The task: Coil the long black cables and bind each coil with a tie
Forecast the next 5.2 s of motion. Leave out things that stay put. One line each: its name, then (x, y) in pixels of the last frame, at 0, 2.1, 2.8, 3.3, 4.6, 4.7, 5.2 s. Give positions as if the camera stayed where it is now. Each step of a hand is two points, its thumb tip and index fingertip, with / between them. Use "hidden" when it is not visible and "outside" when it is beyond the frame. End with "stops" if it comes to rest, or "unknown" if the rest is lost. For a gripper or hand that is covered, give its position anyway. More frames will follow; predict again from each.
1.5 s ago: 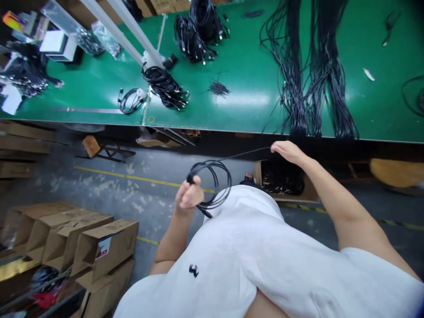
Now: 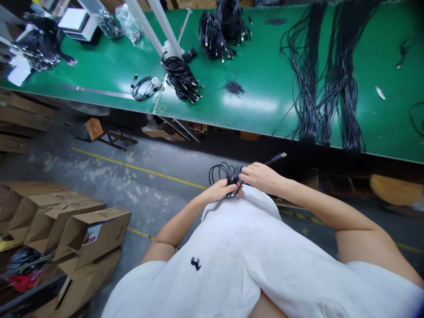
long black cable: (227, 177) (226, 112) (218, 102) (240, 95) (228, 108) (228, 104) (220, 96)
right hand: (244, 179)/(245, 180) (231, 109)/(231, 115) (240, 82)/(239, 85) (238, 95)/(238, 101) (230, 92)/(232, 100) (229, 90)/(229, 95) (229, 87)/(229, 90)

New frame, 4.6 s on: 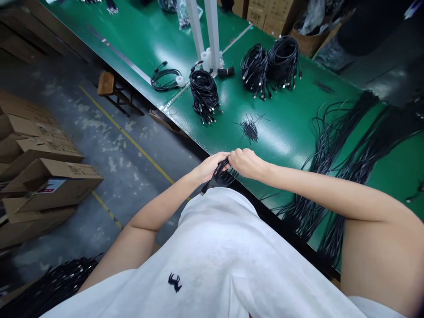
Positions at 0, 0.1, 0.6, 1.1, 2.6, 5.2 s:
long black cable: (223, 173) (226, 168) (224, 153) (228, 164) (230, 140) hidden
left hand: (227, 160)/(232, 158) (227, 156)/(232, 147) (234, 153)/(231, 148) (230, 162)/(237, 155) (231, 139)/(237, 139) (183, 204)/(179, 206)
right hand: (232, 161)/(232, 165) (233, 156)/(233, 156) (236, 150)/(236, 151) (228, 161)/(231, 162) (233, 137)/(233, 142) unknown

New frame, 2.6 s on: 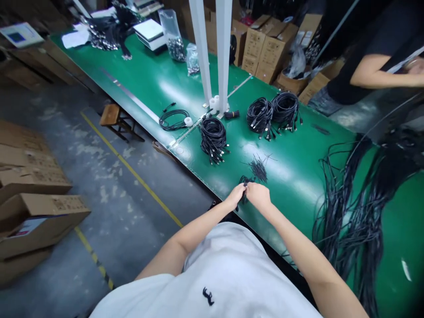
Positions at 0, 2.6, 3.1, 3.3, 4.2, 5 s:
long black cable: hidden outside (221, 272) (212, 300) (200, 273) (218, 294)
left hand: (246, 187)/(251, 186) (192, 262)/(188, 266) (182, 275)/(191, 285) (205, 288)/(211, 280) (190, 274)/(199, 278) outside

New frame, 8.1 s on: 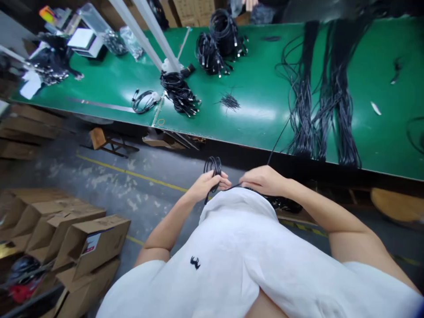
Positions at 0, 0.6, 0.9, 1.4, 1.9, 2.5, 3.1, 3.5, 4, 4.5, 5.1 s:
long black cable: (213, 172) (211, 177) (207, 170) (215, 180) (220, 181) (213, 198) (198, 172) (192, 174) (205, 170) (217, 138) (215, 123)
left hand: (221, 174)/(223, 175) (190, 170)/(194, 171) (217, 173)/(217, 174) (197, 176)/(201, 176) (230, 187)/(230, 188) (211, 207)/(215, 209) (185, 178)/(191, 176) (180, 180)/(188, 186) (193, 169)/(201, 171) (213, 136)/(216, 146) (211, 124)/(214, 130)
right hand: (243, 189)/(241, 189) (278, 160)/(278, 166) (249, 196)/(248, 198) (271, 159)/(271, 162) (237, 191)/(238, 191) (218, 189)/(212, 181) (209, 163)/(208, 167) (199, 165)/(203, 168) (204, 160)/(202, 161) (218, 137)/(209, 139) (236, 106)/(238, 105)

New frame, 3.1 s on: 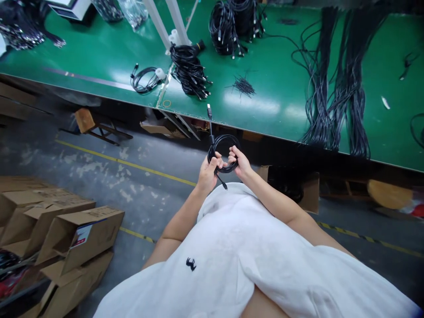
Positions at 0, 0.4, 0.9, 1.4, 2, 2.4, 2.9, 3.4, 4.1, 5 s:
long black cable: (224, 154) (218, 156) (233, 151) (243, 119) (237, 104) (238, 99) (243, 109) (226, 130) (227, 128) (211, 106)
black twist tie: hidden hidden hidden hidden (248, 92) (255, 78) hidden hidden hidden hidden
left hand: (217, 157)/(219, 157) (211, 160)/(216, 168) (226, 148)/(229, 152) (240, 115)/(241, 127) (234, 104)/(236, 112) (236, 98)/(238, 107) (235, 103)/(242, 113) (225, 122)/(228, 126) (227, 119)/(224, 121) (224, 112)/(217, 102)
right hand: (231, 147)/(231, 151) (222, 148)/(226, 151) (228, 142)/(225, 143) (244, 118)/(233, 119) (249, 91)/(251, 91) (261, 85)/(258, 85) (240, 109)/(240, 115) (227, 124)/(224, 127) (225, 118)/(230, 120) (221, 105)/(225, 108)

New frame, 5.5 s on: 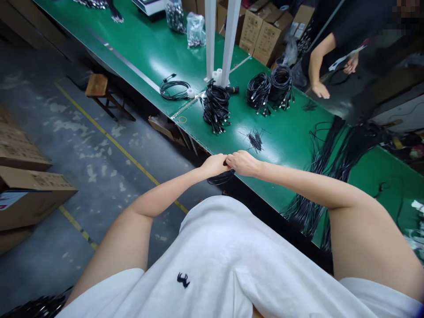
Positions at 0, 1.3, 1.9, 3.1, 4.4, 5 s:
long black cable: (221, 172) (222, 155) (237, 193) (241, 164) (248, 170) (250, 159)
left hand: (230, 167)/(226, 167) (227, 164)/(226, 164) (221, 176)/(223, 176) (235, 169)/(236, 165) (249, 167)/(245, 167) (255, 160)/(252, 162)
right hand: (232, 164)/(232, 166) (234, 149)/(236, 156) (227, 160)/(230, 166) (239, 163)/(241, 165) (251, 162)/(251, 162) (258, 155)/(257, 160)

